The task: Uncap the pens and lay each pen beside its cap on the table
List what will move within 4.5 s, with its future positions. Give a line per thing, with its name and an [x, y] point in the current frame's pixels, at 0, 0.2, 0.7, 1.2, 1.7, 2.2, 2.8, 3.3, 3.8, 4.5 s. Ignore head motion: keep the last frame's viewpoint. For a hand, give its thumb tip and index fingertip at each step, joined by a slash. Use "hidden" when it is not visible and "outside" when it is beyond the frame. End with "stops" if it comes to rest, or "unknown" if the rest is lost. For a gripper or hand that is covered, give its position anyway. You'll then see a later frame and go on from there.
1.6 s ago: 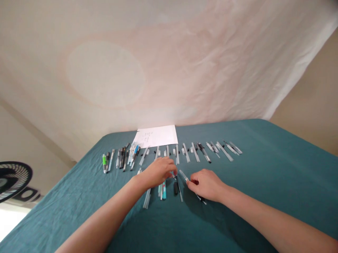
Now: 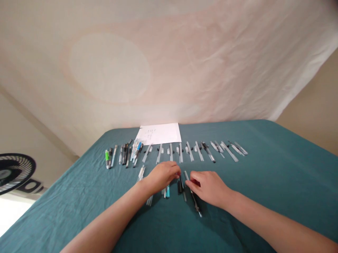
black and silver pen body: [193, 198] [193, 192] [192, 174] [190, 172] [190, 164] [190, 166] [192, 171] [190, 171] [194, 172] [192, 188]
clear pen grip section: [186, 176] [187, 178] [181, 168] [181, 169] [177, 162] [177, 163] [179, 166] [180, 168] stops
left hand: [178, 177]/[180, 176] [182, 178]/[186, 176] [180, 171]/[184, 167] [178, 170]/[180, 170] [172, 164]/[175, 164] [174, 164]/[175, 164] [178, 168]/[177, 168] [179, 169]/[180, 168] [178, 169]/[178, 173] [176, 167]/[179, 168]
right hand: [189, 183]/[196, 187] [192, 194]/[200, 196] [194, 171]/[194, 180] [194, 171]/[194, 179] [197, 165]/[199, 173] [196, 167]/[194, 170] [194, 167]/[190, 174] [193, 170]/[189, 175] [194, 175]/[193, 175] [191, 179]/[196, 184]

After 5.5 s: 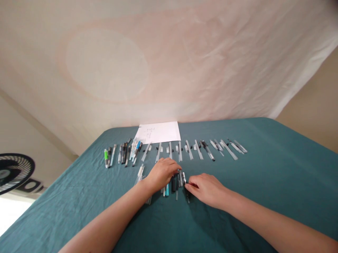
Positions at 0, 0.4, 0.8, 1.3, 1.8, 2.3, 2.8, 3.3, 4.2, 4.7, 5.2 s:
pale translucent pen: [113, 155] [113, 155] [113, 155] [113, 155] [113, 155] [113, 155] [113, 155] [113, 155] [113, 155] [128, 161] [150, 169]
left hand: [176, 171]/[181, 171] [173, 174]/[174, 173] [173, 176]/[176, 177] [174, 183]/[175, 180] [178, 178]/[176, 176] [175, 175]/[174, 177] [173, 178]/[176, 178] [173, 189]/[170, 188] [170, 178]/[167, 176] [113, 150]/[112, 150] unknown
right hand: [188, 185]/[194, 192] [187, 185]/[192, 189] [187, 185]/[191, 188] [187, 185]/[191, 188] [187, 185]/[191, 188] [187, 185]/[191, 188] [187, 185]/[191, 188] [187, 184]/[191, 187] [190, 175]/[191, 178] stops

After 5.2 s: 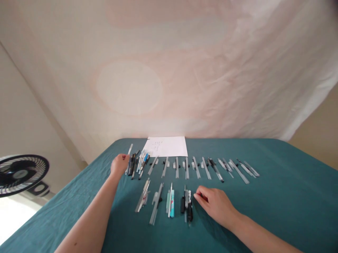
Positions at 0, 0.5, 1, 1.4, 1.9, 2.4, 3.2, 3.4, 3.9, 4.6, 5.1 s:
pale translucent pen: [162, 182] [201, 201] [196, 195] [193, 191] [194, 191] [218, 206] [206, 195] [206, 194] [204, 188] stops
clear pen cap: hidden hidden hidden [204, 193] [203, 194] [203, 196] [202, 200] stops
right hand: [198, 194]/[200, 200] [206, 181]/[202, 186] [197, 200]/[198, 211] [198, 196]/[200, 201] [201, 199]/[209, 207] [201, 194]/[202, 203] [207, 194]/[210, 206] [205, 193]/[209, 205] [204, 184]/[203, 198] [201, 189]/[201, 197] [201, 190]/[203, 192]

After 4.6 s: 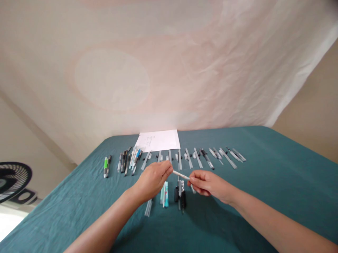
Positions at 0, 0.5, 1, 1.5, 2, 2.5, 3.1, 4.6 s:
pale translucent pen: [190, 179] [191, 178] [191, 177] [193, 168] [189, 175] [195, 186] [202, 192] [196, 197]
thin dark ink refill: hidden hidden hidden [168, 165] [181, 177] [192, 185] [200, 196] [196, 197]
left hand: [173, 169]/[170, 176] [172, 173]/[173, 173] [172, 171]/[171, 174] [155, 161]/[154, 164] [165, 169]/[164, 172] [171, 171]/[172, 172] [173, 177]/[177, 176] [191, 192]/[191, 187]
right hand: [191, 179]/[192, 186] [191, 180]/[194, 181] [191, 180]/[194, 181] [196, 169]/[194, 171] [194, 172]/[192, 174] [195, 189]/[197, 193] [198, 189]/[209, 198] [198, 189]/[196, 189]

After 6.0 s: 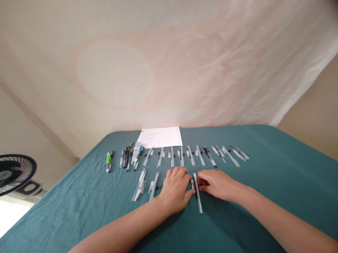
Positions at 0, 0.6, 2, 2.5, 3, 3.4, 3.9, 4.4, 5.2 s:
clear pen with black grip: hidden hidden [191, 189] [190, 189] [190, 190] [189, 190] [199, 194] [210, 199] [193, 172]
clear cap with black clip: hidden hidden hidden hidden hidden [198, 185] [209, 180] [209, 182] [210, 187]
left hand: [195, 191]/[193, 181] [122, 147]/[123, 148] [195, 184]/[192, 182] [188, 183]/[186, 190] [186, 178]/[182, 187] [190, 188]/[187, 197] [190, 192]/[188, 199] [192, 187]/[195, 185] [175, 162]/[167, 174]
right hand: [204, 187]/[203, 186] [205, 173]/[203, 177] [198, 169]/[193, 174] [191, 187]/[194, 196] [191, 184]/[195, 190] [192, 191]/[199, 193] [208, 181]/[215, 186] [197, 194]/[195, 200] [197, 172]/[197, 181]

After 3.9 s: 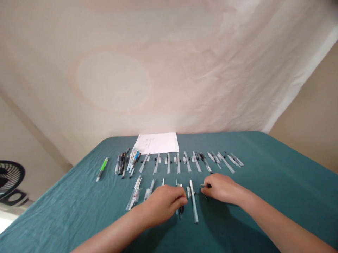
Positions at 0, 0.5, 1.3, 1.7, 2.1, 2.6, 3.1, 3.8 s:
clear pen with black grip: [194, 202] [205, 207] [189, 179] [189, 179] [191, 175] [190, 179] [189, 181] [196, 202]
clear cap with black clip: [205, 187] [206, 189] [206, 194] stops
black ink refill: hidden hidden hidden hidden [174, 169] [171, 171] [177, 183] [194, 203]
left hand: [186, 199]/[184, 207] [187, 195]/[190, 193] [171, 169]/[163, 182] [171, 170]/[167, 180] [167, 166]/[168, 171] [164, 167]/[166, 170] [162, 168]/[162, 172] [175, 178]/[177, 180]
right hand: [204, 188]/[212, 193] [193, 202]/[190, 208] [192, 179]/[193, 189] [192, 178]/[194, 186] [194, 176]/[194, 182] [193, 179]/[194, 184] [190, 183]/[190, 187] [196, 203]/[199, 205]

